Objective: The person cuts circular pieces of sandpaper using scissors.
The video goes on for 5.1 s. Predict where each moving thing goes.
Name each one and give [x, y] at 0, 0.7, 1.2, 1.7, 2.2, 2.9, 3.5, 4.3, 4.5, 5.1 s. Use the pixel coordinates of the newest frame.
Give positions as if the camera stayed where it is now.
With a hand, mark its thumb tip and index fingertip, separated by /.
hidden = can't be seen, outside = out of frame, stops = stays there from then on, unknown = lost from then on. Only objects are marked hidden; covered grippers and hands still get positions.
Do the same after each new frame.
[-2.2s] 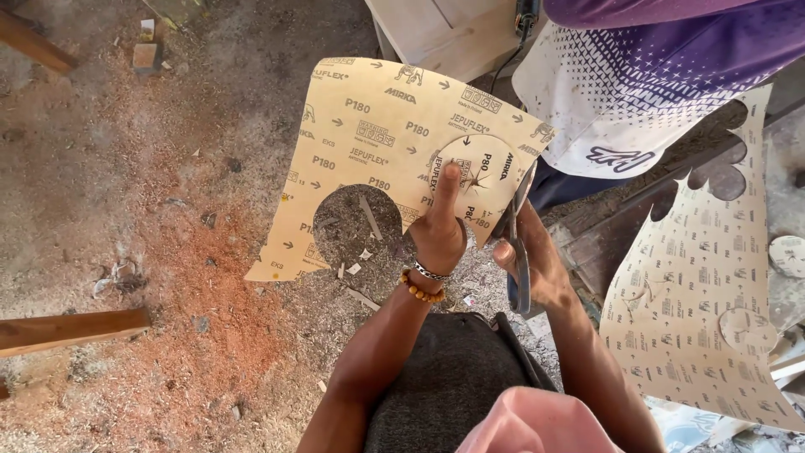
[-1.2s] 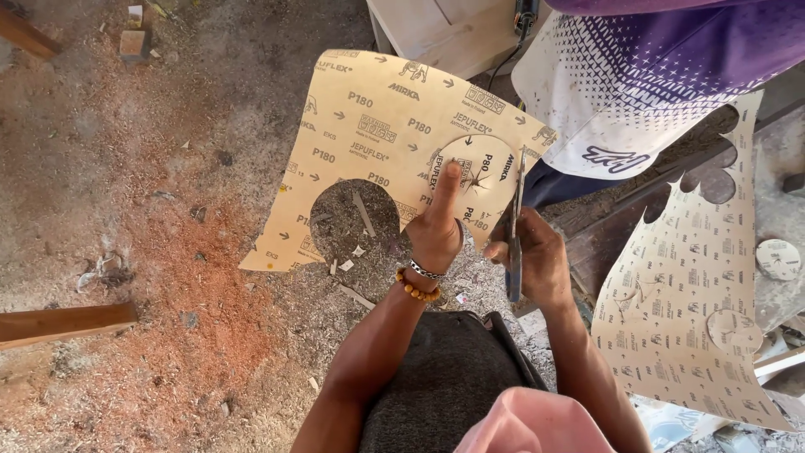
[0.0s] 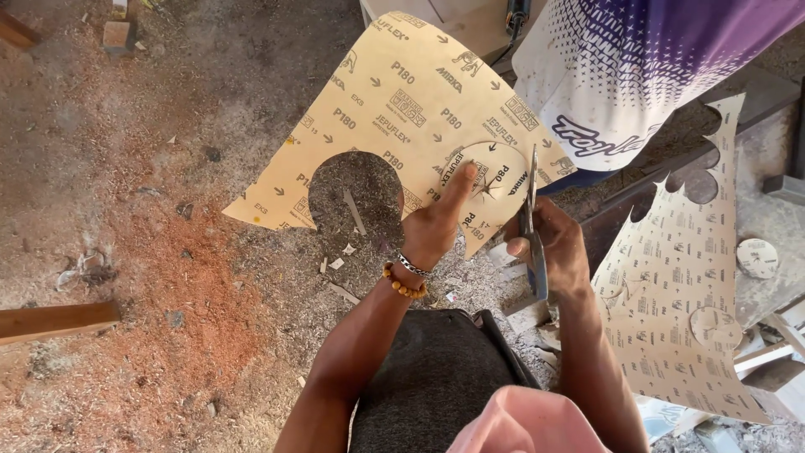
large metal scissors: [532, 224] [533, 229] [538, 230] [539, 230] [537, 237] [526, 251] [533, 242] [534, 241] [537, 239] [543, 246]
P180 sandpaper sheet: [405, 128] [418, 122] [440, 115] [453, 109] [463, 124] [464, 111] [481, 122] [494, 128] [505, 133] [517, 147]
P80 sandpaper template disc: [487, 180] [485, 191] [487, 200] [485, 201] [481, 217] [462, 204] [479, 226] [476, 233] [474, 236] [477, 244]
left hand: [447, 196]/[466, 167] [463, 195]/[472, 172] [471, 193]/[473, 178] [421, 173]/[472, 166] [422, 175]/[472, 179] [466, 187]/[463, 185] [482, 210]/[485, 204] [482, 214]/[488, 211] [483, 215]/[482, 218] [488, 224]/[489, 215]
right hand: [510, 244]/[516, 222] [519, 252]/[518, 227] [524, 257]/[525, 239] [525, 258]/[527, 230] [531, 260]/[536, 249] [524, 283]/[508, 242] [532, 268]/[509, 241] [535, 275]/[521, 255] [533, 276]/[523, 251] [533, 277]/[526, 245]

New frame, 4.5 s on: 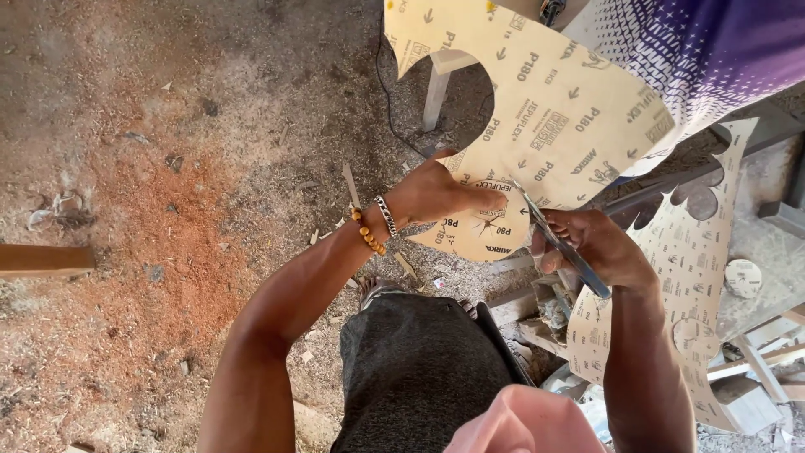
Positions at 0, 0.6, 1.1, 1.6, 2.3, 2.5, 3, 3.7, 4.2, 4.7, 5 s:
large metal scissors: [548, 232] [554, 239] [586, 263] [563, 194] [583, 181] [556, 223] [563, 202] [557, 203] [560, 200] [560, 206] [561, 208]
P180 sandpaper sheet: [535, 121] [544, 137] [510, 108] [540, 110] [629, 115] [607, 94] [635, 125] [630, 138] [631, 157] [632, 167] [638, 170]
P80 sandpaper template disc: [487, 221] [489, 229] [465, 195] [492, 213] [517, 157] [498, 154] [509, 165] [512, 169] [514, 172] [515, 178] [517, 182]
left hand: [502, 201]/[496, 205] [506, 209]/[503, 203] [483, 178]/[485, 153] [506, 199]/[497, 187] [515, 146]/[511, 146] [487, 141]/[488, 142] [508, 148]/[505, 152] [515, 150]/[509, 146] [521, 152]/[515, 148] [525, 161]/[517, 157] [526, 163]/[519, 158]
right hand: [540, 267]/[532, 242] [540, 268]/[537, 236] [560, 290]/[546, 261] [522, 209]/[528, 197] [554, 180]/[563, 168] [539, 239]/[533, 215] [557, 223]/[534, 207] [545, 228]/[533, 208] [549, 221]/[541, 200] [549, 230]/[543, 208] [542, 235]/[543, 211]

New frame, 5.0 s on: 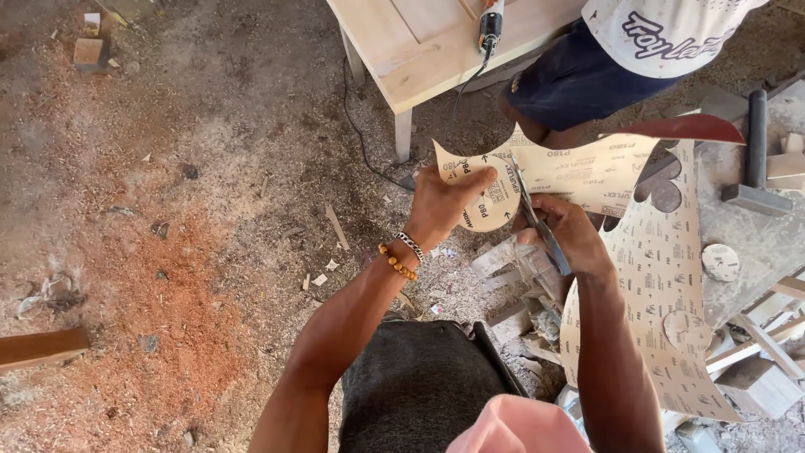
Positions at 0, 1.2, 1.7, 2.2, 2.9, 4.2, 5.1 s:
large metal scissors: [531, 214] [551, 241] [597, 309] [628, 356] [670, 318] [592, 285] [596, 276]
P180 sandpaper sheet: [589, 170] [621, 230] [718, 336] [746, 384] [671, 290] stops
P80 sandpaper template disc: [485, 195] [508, 222] [579, 273] [618, 314] [591, 303] [556, 239] [549, 244]
left hand: [490, 177]/[484, 173] [521, 211]/[516, 205] [599, 273]/[583, 269] [639, 316]/[630, 313] [620, 322]/[599, 297] [576, 229]/[571, 216] [574, 237]/[542, 204]
right hand: [517, 241]/[516, 219] [545, 268]/[539, 247] [587, 327]/[578, 313] [624, 360]/[601, 351] [645, 311]/[662, 300] [575, 300]/[568, 279] [577, 299]/[578, 282]

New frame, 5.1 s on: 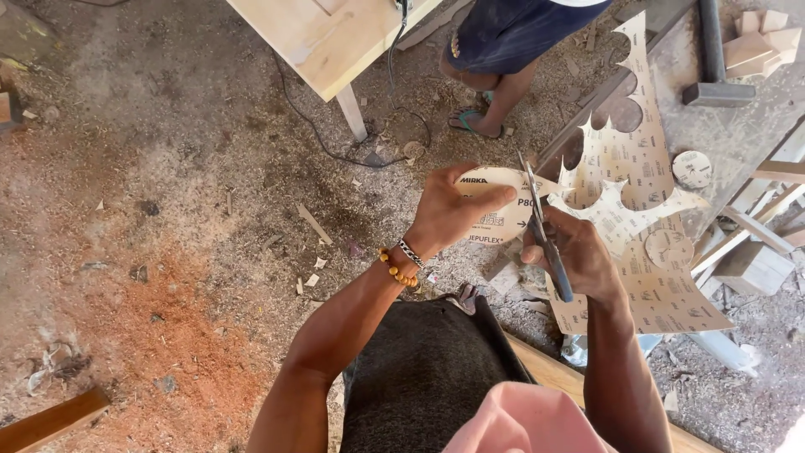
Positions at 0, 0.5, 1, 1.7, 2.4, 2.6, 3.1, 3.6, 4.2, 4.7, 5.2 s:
large metal scissors: [540, 226] [541, 241] [539, 238] [538, 247] [545, 213] [525, 212] [523, 205] [542, 199] [531, 202] [522, 203] [547, 211]
P80 sandpaper template disc: [491, 206] [493, 216] [492, 220] [484, 237] [467, 218] [467, 218] [471, 218] [484, 226] [478, 230] [475, 233] [505, 248]
left hand: [508, 195]/[476, 168] [514, 209]/[494, 188] [510, 215]/[499, 199] [507, 239]/[493, 214] [482, 215]/[478, 201] [479, 213]/[479, 200] [455, 208]/[467, 200] [457, 210]/[474, 207] [455, 217]/[472, 209] [451, 220]/[468, 214] [481, 242]/[489, 234]
right hand: [524, 254]/[527, 235] [537, 271]/[527, 245] [528, 269]/[528, 247] [533, 283]/[525, 258] [530, 234]/[515, 216] [499, 222]/[509, 210] [500, 213]/[509, 197] [512, 216]/[516, 199] [505, 220]/[507, 201] [501, 222]/[501, 204] [541, 231]/[527, 223]

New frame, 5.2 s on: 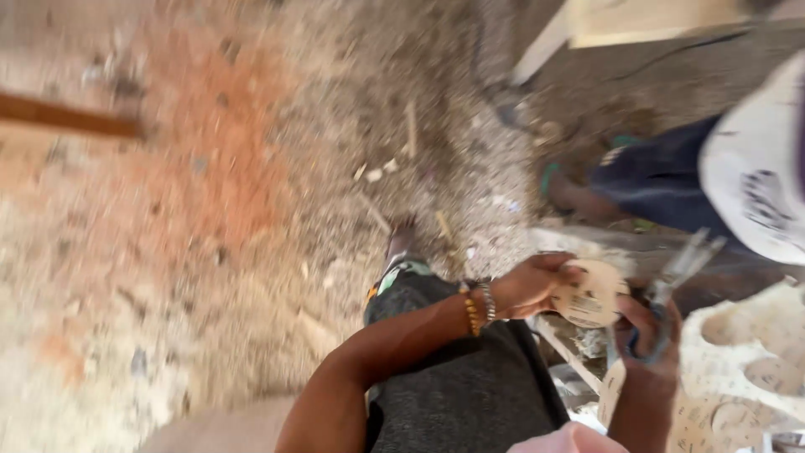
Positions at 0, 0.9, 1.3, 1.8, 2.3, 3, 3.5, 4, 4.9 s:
large metal scissors: [659, 296] [670, 253] [680, 252] [669, 305] [672, 311] [655, 295] [604, 262] [599, 264] [629, 318]
P80 sandpaper template disc: [590, 292] [609, 272] [593, 243] [680, 209] [697, 221] [681, 216] [640, 212] [611, 223] [625, 301]
left hand: [577, 272]/[588, 270] [581, 264]/[591, 248] [572, 229]/[584, 225] [652, 185]/[666, 178] [674, 198]/[688, 188] [661, 193]/[667, 191] [621, 191]/[633, 183] [601, 204]/[610, 199] [603, 263]/[598, 250]
right hand: [634, 305]/[628, 288] [653, 264]/[657, 248] [629, 256]/[658, 237] [665, 330]/[631, 287] [671, 336]/[635, 293] [685, 309]/[615, 280] [622, 263]/[582, 260] [627, 255]/[571, 258] [619, 308]/[621, 307]

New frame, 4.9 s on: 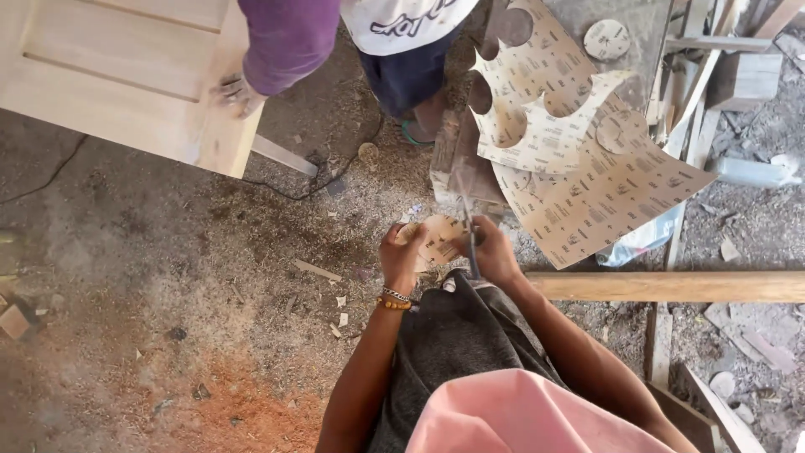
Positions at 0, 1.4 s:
large metal scissors: [469, 229] [413, 267]
P80 sandpaper template disc: [441, 238] [495, 181]
P180 sandpaper disc: [414, 245] [366, 219]
left hand: [423, 226]/[414, 223] [344, 221]/[346, 210]
right hand: [452, 240]/[461, 229] [416, 294]/[408, 273]

